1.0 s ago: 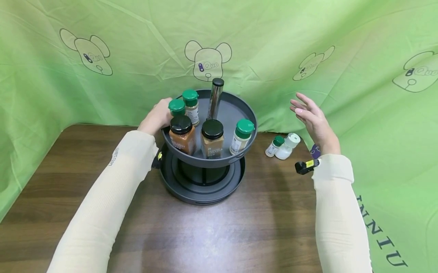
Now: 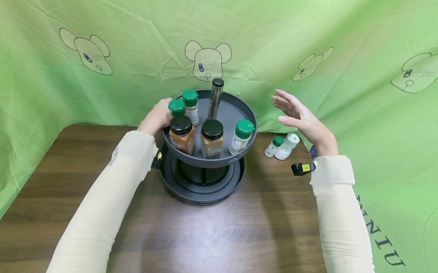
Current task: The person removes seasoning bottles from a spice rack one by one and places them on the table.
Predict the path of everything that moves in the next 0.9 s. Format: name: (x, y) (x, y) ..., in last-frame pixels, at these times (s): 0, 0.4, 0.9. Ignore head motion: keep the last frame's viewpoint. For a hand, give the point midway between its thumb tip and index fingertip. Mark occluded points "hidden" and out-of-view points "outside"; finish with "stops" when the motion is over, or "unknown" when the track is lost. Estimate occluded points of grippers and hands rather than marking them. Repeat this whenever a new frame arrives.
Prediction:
right hand: (283, 104) (270, 111) unknown

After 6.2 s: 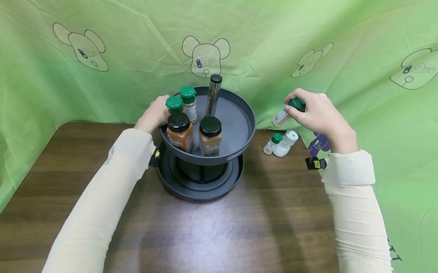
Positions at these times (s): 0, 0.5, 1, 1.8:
small green-capped spice bottle: (287, 113) (287, 120) (288, 125) hidden
right hand: (292, 104) (291, 113) (293, 119) unknown

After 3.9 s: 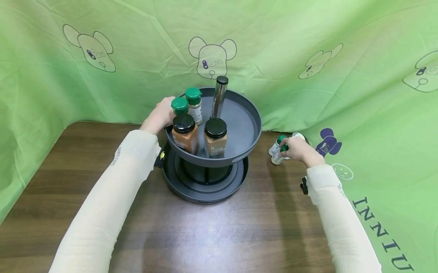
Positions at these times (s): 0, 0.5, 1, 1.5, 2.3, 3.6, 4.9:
right hand: (285, 152) (285, 151) (286, 151) (287, 150) (293, 138) (294, 113) unknown

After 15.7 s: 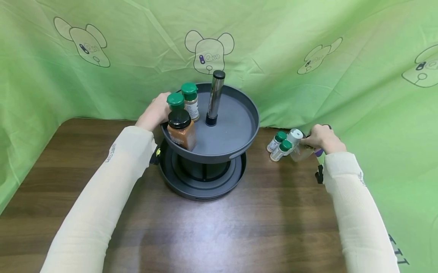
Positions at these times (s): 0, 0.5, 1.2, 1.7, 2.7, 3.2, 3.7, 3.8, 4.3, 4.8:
black-capped square jar of tan spice: (303, 149) (299, 152) (293, 154) stops
right hand: (311, 145) (308, 148) (303, 149) (304, 149) (304, 153) (308, 142) (318, 115) (317, 113) (311, 105) (304, 97)

